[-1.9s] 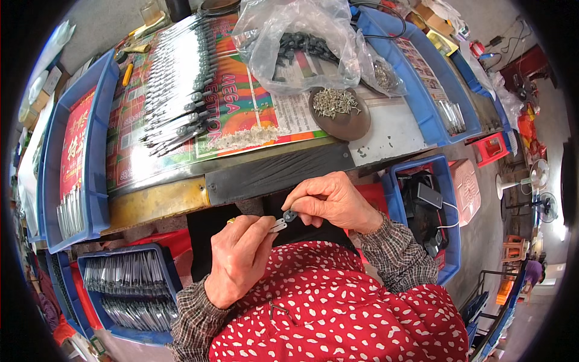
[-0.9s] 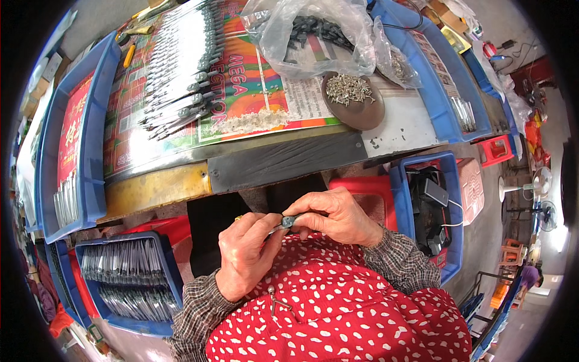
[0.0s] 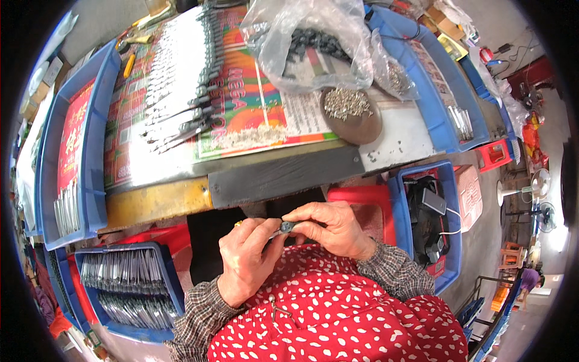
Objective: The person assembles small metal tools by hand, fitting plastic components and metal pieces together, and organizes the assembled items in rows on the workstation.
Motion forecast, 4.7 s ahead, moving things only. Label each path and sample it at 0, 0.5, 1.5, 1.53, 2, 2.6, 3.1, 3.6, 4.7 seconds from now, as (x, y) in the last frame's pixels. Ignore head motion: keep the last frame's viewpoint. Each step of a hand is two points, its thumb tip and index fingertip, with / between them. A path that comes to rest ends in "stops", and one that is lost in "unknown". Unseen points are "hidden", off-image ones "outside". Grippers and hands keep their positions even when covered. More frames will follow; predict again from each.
pair of metal compass legs: (274, 234) (269, 220) (263, 220) (263, 220) (273, 228) (274, 232) (271, 226) (267, 220) (270, 230)
dark plastic compass head: (287, 227) (283, 211) (277, 212) (277, 212) (287, 220) (286, 225) (282, 227) (278, 213) (285, 221)
left hand: (279, 233)/(278, 222) (275, 222)/(274, 209) (269, 219)/(267, 207) (269, 219)/(267, 207) (279, 230)/(276, 217) (280, 233)/(277, 221) (275, 232)/(278, 218) (269, 223)/(267, 210) (276, 230)/(273, 217)
right hand: (294, 226)/(284, 216) (336, 165)/(341, 149) (342, 148)/(346, 135) (343, 147)/(346, 136) (308, 205)/(313, 196) (289, 220)/(291, 212) (289, 236)/(289, 220) (349, 144)/(360, 121) (300, 221)/(304, 214)

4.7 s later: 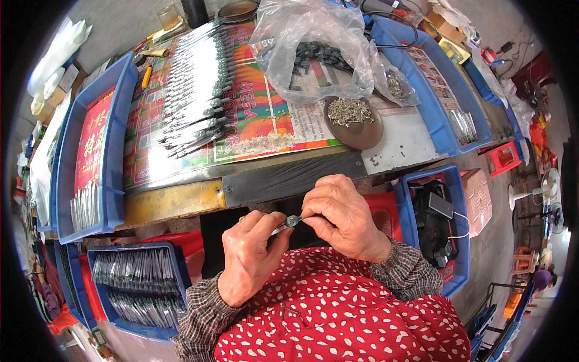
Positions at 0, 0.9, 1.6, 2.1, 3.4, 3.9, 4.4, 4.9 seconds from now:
pair of metal compass legs: (279, 229) hidden (200, 177) (198, 151) (195, 142) (197, 146) hidden hidden
dark plastic compass head: (292, 221) (288, 223) (210, 174) (221, 148) (221, 141) (221, 143) hidden hidden
left hand: (284, 230)/(281, 217) (283, 232)/(282, 219) (211, 180)/(208, 164) (205, 156)/(209, 146) (207, 134)/(209, 130) (202, 148)/(203, 138) (107, 178)/(105, 170) (110, 190)/(108, 177)
right hand: (307, 221)/(309, 213) (301, 236)/(294, 220) (302, 207)/(297, 196) (299, 206)/(296, 197) (299, 203)/(293, 193) (299, 202)/(294, 193) (304, 198)/(298, 191) (303, 198)/(298, 191)

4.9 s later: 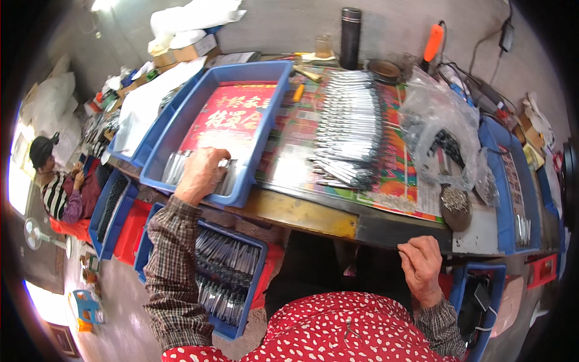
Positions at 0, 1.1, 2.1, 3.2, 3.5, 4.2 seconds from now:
metal compass leg: (224, 172) hidden (194, 173) (333, 229) (382, 268) (383, 272)
metal compass leg: hidden hidden (508, 222) (488, 239) (427, 268) (388, 273)
left hand: (222, 170)/(224, 158) (195, 155)/(191, 150) (198, 155)/(199, 139) (331, 232)/(337, 222) (387, 259)/(388, 253) (384, 263)/(388, 258)
right hand: (401, 253)/(403, 246) (518, 219)/(516, 214) (508, 228)/(509, 222) (484, 235)/(486, 226) (424, 267)/(422, 246) (382, 276)/(387, 246)

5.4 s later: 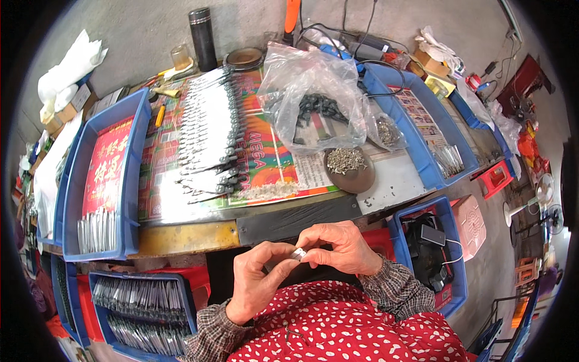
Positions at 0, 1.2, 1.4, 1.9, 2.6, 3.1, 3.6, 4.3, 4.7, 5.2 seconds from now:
metal compass leg: (295, 256) (272, 243) (270, 243) (270, 241) (271, 246) (287, 260) (286, 267) (286, 267) (286, 264) (274, 256)
metal compass leg: (300, 254) (274, 246) (272, 246) (271, 244) (273, 249) (289, 263) (287, 269) (287, 270) (287, 266) (275, 257)
dark plastic compass head: hidden hidden hidden hidden (326, 175) (308, 247) (298, 259) (297, 261) (296, 258) (286, 249)
left hand: (295, 263)/(294, 253) (274, 246)/(276, 235) (271, 248)/(271, 235) (272, 246)/(271, 233) (272, 250)/(271, 238) (289, 265)/(291, 251) (289, 269)/(290, 255) (289, 267)/(289, 257) (288, 265)/(288, 255) (278, 258)/(277, 246)
right hand: (302, 259)/(295, 248) (317, 123)/(315, 120) (306, 121)/(306, 118) (319, 122)/(321, 123) (330, 176)/(328, 167) (314, 245)/(311, 236) (304, 258)/(298, 250) (304, 261)/(294, 253) (301, 258)/(293, 249) (351, 193)/(355, 177)

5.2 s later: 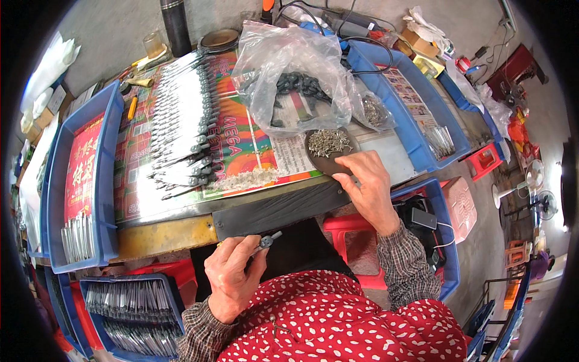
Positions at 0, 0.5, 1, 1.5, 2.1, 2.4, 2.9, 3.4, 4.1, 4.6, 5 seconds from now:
metal compass leg: (255, 250) (256, 251) (258, 251) (266, 257) hidden hidden hidden hidden (258, 254) (261, 255) (222, 225)
metal compass leg: (256, 252) (257, 252) (259, 253) (267, 259) hidden hidden hidden hidden (259, 257) (262, 257) (224, 227)
dark plastic compass head: (267, 242) (268, 242) (269, 242) (277, 249) (275, 254) (276, 252) (265, 243) (262, 241) (270, 246) (269, 248) (263, 245)
right hand: (335, 177)/(339, 160) (324, 181)/(330, 160) (335, 179)/(335, 170) (290, 245)/(294, 237) (281, 256)/(281, 248) (278, 253)/(280, 243) (324, 185)/(328, 171) (320, 178)/(330, 156) (295, 230)/(299, 224) (273, 251)/(275, 243) (275, 254)/(267, 245)

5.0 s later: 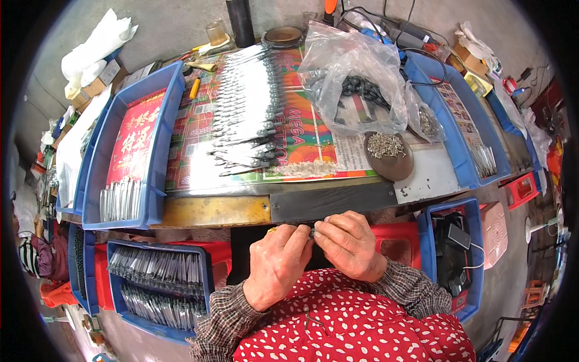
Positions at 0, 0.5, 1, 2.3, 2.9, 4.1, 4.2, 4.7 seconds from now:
metal compass leg: (276, 208) (240, 167) (243, 153) hidden hidden hidden hidden hidden
metal compass leg: (277, 210) (241, 168) (243, 156) hidden hidden hidden hidden hidden
dark plastic compass head: (312, 233) (253, 163) (266, 154) hidden hidden hidden hidden hidden
metal compass leg: hidden hidden hidden (149, 190) (128, 196) (159, 192) (165, 197) (186, 197)
left hand: (303, 244)/(306, 228) (241, 172)/(243, 157) (249, 151)/(256, 139) (139, 189)/(144, 178) (125, 189)/(124, 181) (161, 181)/(158, 164) (169, 185)/(167, 168) (188, 198)/(187, 180)
right hand: (321, 244)/(317, 232) (336, 220)/(335, 207) (336, 218)/(334, 211) (348, 209)/(345, 203) (435, 165)/(438, 159) (472, 159)/(471, 154) (472, 159)/(471, 154) (470, 151)/(465, 148)

